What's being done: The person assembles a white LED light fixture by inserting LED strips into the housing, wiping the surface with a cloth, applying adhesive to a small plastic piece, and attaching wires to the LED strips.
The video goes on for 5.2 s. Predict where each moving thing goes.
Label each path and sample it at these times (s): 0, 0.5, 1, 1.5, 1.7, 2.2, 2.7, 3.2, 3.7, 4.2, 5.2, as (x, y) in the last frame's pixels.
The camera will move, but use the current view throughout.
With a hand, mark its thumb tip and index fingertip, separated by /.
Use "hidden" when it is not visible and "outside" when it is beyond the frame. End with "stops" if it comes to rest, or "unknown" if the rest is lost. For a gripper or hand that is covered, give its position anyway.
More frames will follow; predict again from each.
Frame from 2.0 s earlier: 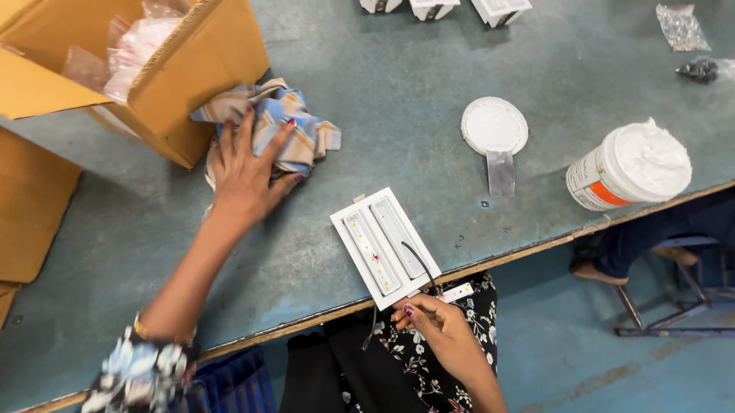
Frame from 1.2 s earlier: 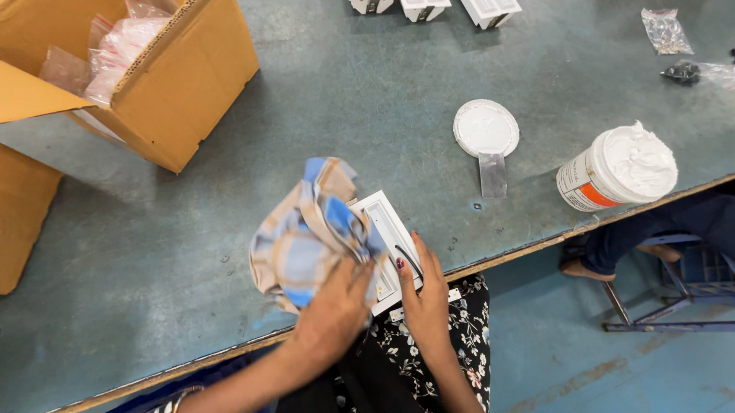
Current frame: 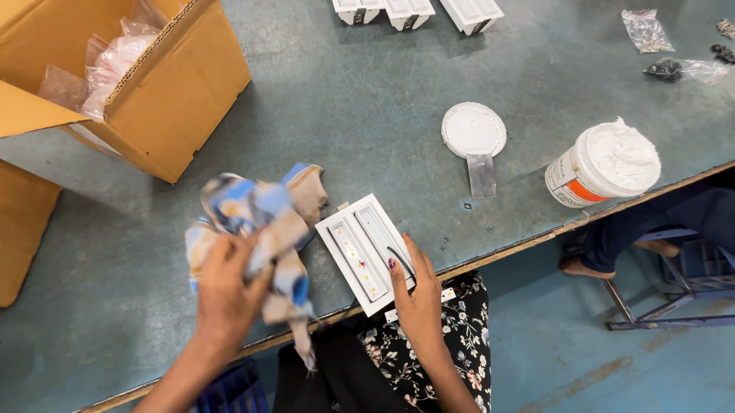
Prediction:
blue and tan plaid cloth: (258, 235) (318, 258) (226, 258) (251, 238) (253, 240) (251, 235) (262, 237) (184, 242) (213, 246) stops
white light fixture housing: (367, 252) (371, 250) (371, 253) (371, 253) (371, 253) (371, 253) (371, 253) (371, 253) (364, 252) (361, 235) (359, 234)
wired white LED strip: (420, 304) (420, 304) (420, 304) (420, 304) (420, 304) (420, 304) (420, 304) (420, 304) (433, 312) (447, 260) (413, 267)
left hand: (275, 275)/(267, 235) (363, 340)/(370, 288) (166, 286)/(168, 274) (200, 312)/(197, 288) (206, 311)/(199, 299) (211, 294)/(201, 287) (215, 253)/(222, 254) (272, 247)/(200, 198) (345, 258)/(325, 238) (339, 222)/(332, 189) (378, 263)/(365, 184)
right hand: (394, 262)/(405, 237) (392, 263)/(404, 237) (360, 276)/(379, 238) (203, 301)/(189, 272) (213, 303)/(201, 277) (218, 282)/(227, 274) (249, 307)/(235, 282) (484, 296)/(481, 278) (439, 301)/(429, 298) (430, 232)/(420, 221) (401, 219)/(396, 227)

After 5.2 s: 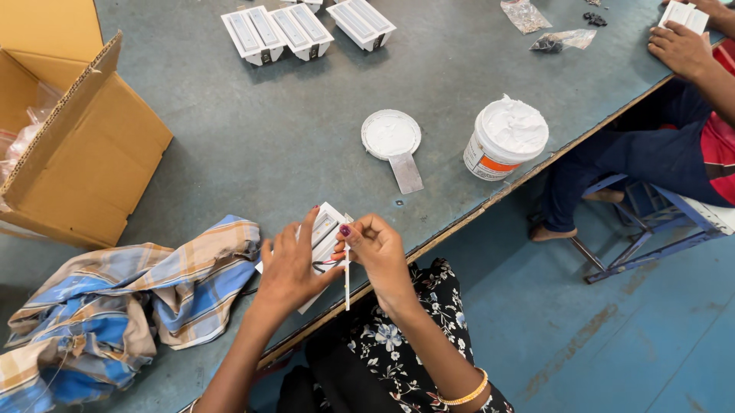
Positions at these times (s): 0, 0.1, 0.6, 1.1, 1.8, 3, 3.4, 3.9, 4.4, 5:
white light fixture housing: (312, 255) (312, 254) (310, 260) (313, 271) (327, 268) stops
wired white LED strip: (347, 271) (344, 277) (273, 325) (214, 322) (222, 318) (327, 279) (333, 281) (334, 283) (337, 276) (345, 285)
flat grey scraper: (405, 172) (405, 172) (405, 172) (405, 172) (405, 172) (405, 172) (405, 172) (405, 172) (405, 172) (422, 160)
left hand: (343, 278)/(312, 207) (343, 277)/(313, 202) (316, 274)/(309, 209) (311, 276)/(321, 220) (324, 267)/(331, 229) (336, 295)/(329, 222) (343, 305)/(337, 232) (344, 305)/(331, 233) (326, 292)/(331, 281) (316, 302)/(329, 294)
right hand: (347, 230)/(346, 239) (340, 233)/(341, 241) (347, 263)/(339, 268) (324, 291)/(336, 270) (338, 294)/(347, 277) (360, 322)/(358, 319) (382, 303)/(381, 290) (363, 284)/(354, 264) (386, 235)/(391, 215) (418, 170)/(430, 157)

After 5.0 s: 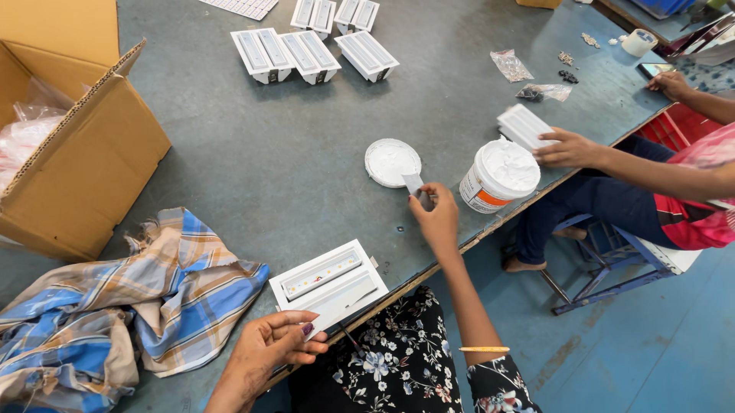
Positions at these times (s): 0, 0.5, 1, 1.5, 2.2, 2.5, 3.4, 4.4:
flat grey scraper: (416, 188) (453, 168) (519, 163) (506, 163) (508, 166) (519, 165) (516, 165) (506, 158)
left hand: (303, 327)/(315, 319) (298, 331)/(311, 322) (293, 327)/(307, 318) (293, 325)/(305, 318) (297, 325)/(310, 316) (297, 326)/(310, 316) (293, 324)/(307, 315) (307, 312)/(317, 308)
right hand: (410, 197)/(422, 186) (459, 178)/(466, 161) (529, 162)/(526, 151) (514, 159)/(511, 154) (517, 158)/(512, 149) (526, 158)/(521, 148) (524, 156)/(509, 150) (504, 146)/(497, 133)

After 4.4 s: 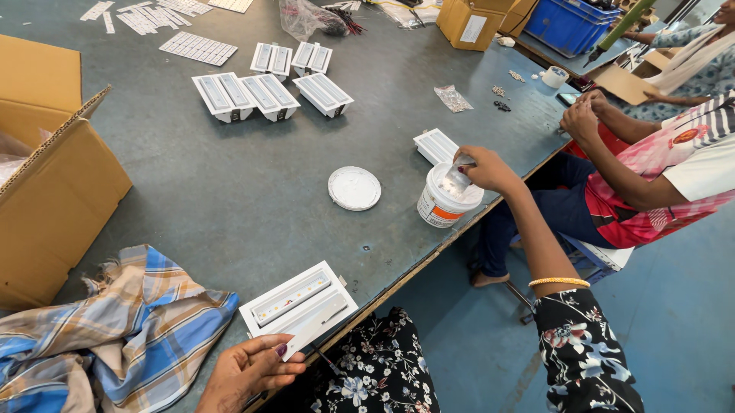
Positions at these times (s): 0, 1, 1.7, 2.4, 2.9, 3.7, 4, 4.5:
wired white LED strip: (311, 326) (311, 329) (311, 330) (327, 329) (329, 336) stops
flat grey scraper: (457, 177) (472, 173) (468, 179) (364, 312) (351, 313) (358, 313) (351, 310) (357, 312)
left hand: (280, 345)/(291, 339) (277, 348)/(290, 342) (274, 350)/(288, 343) (298, 357)/(311, 344) (303, 364)/(316, 348) (305, 361)/(317, 347) stops
right hand: (454, 166)/(447, 156) (472, 164)/(468, 155) (472, 173)/(475, 164) (399, 334)/(376, 316) (381, 330)/(358, 319) (391, 330)/(366, 320) (384, 326)/(359, 315) (387, 329)/(365, 316)

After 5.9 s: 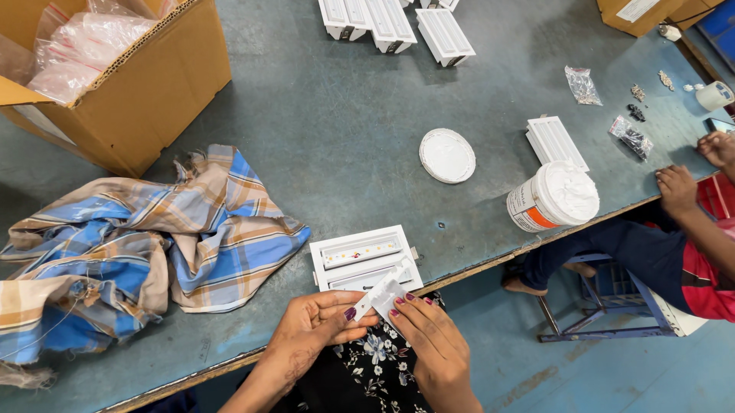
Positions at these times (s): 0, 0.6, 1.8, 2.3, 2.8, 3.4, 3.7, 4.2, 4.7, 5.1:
flat grey scraper: (388, 302) (381, 306) (386, 304) (385, 309) (385, 306) (384, 310) (393, 318) (410, 271) (416, 284) (409, 275)
right hand: (415, 326)/(396, 308) (408, 330)/(391, 312) (419, 327)/(399, 308) (424, 334)/(402, 317) (419, 331)/(396, 312) (413, 335)/(394, 318) (421, 343)/(403, 324) (442, 299)/(419, 275) (451, 312)/(427, 289) (444, 301)/(418, 279)

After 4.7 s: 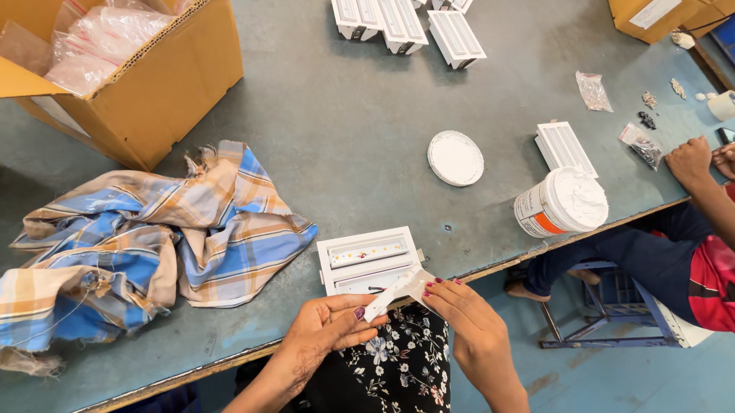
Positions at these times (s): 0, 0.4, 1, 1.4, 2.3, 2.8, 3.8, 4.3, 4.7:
flat grey scraper: (420, 286) (413, 276) (415, 281) (412, 299) (385, 308) (386, 307) (430, 285) (418, 289) (382, 303)
right hand: (455, 315)/(431, 291) (448, 304)/(423, 280) (447, 309)/(426, 287) (441, 324)/(421, 303) (414, 333)/(396, 316) (416, 333)/(398, 316) (459, 310)/(438, 289) (446, 316)/(428, 294) (411, 333)/(393, 313)

